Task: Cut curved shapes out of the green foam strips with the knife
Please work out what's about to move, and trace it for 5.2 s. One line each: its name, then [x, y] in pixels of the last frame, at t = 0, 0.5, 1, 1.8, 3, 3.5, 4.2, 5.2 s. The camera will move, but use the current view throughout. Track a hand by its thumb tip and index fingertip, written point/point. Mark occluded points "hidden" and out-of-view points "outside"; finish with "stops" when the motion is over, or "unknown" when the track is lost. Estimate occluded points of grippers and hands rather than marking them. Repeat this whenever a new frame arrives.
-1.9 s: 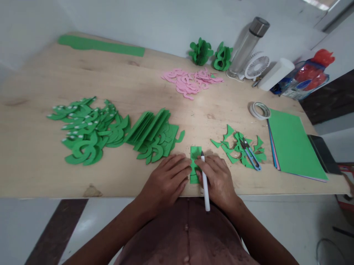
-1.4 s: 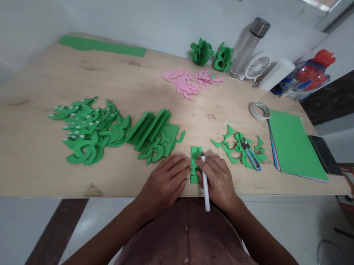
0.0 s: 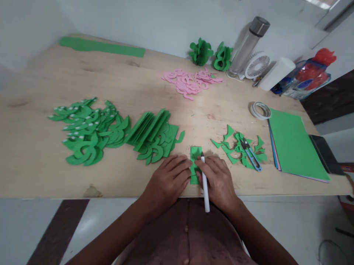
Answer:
white pen: [205, 183] [205, 180] [203, 180] [203, 179] [200, 176] stops
right hand: [199, 170]/[193, 163] [199, 171]/[194, 160] [199, 169]/[193, 160] [199, 168]/[189, 157] stops

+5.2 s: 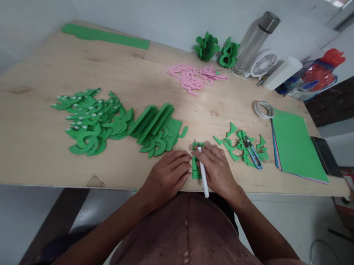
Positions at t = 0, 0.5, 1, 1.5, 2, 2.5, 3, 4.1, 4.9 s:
left hand: [190, 172]/[194, 170] [189, 173]/[193, 177] [194, 174]/[194, 175] [193, 173]/[193, 176] [192, 174]/[193, 175] [188, 181]/[196, 180] stops

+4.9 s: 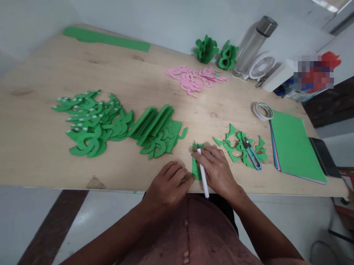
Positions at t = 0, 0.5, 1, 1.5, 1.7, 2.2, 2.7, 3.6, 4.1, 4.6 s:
left hand: [188, 180]/[194, 180] [193, 175]/[194, 181] [194, 173]/[197, 173] [192, 174]/[197, 169] [192, 173]/[196, 170] [194, 173]/[196, 173] [194, 172]/[195, 172] [189, 172]/[192, 174] [196, 171]/[194, 171] [192, 171]/[194, 170]

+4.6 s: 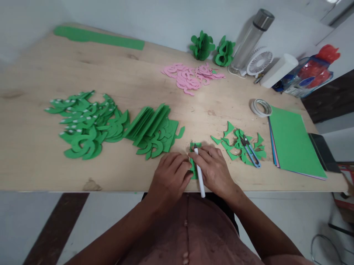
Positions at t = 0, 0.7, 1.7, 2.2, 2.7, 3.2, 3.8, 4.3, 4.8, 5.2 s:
white pen: [199, 172] [199, 171] [199, 170] [226, 158] [217, 149] stops
left hand: [190, 170]/[192, 170] [189, 170]/[192, 166] [189, 170]/[192, 161] [190, 170]/[191, 163] stops
right hand: [195, 163]/[185, 154] [197, 163]/[187, 154] [198, 162]/[187, 153] [207, 152]/[200, 147] [199, 146]/[196, 145] stops

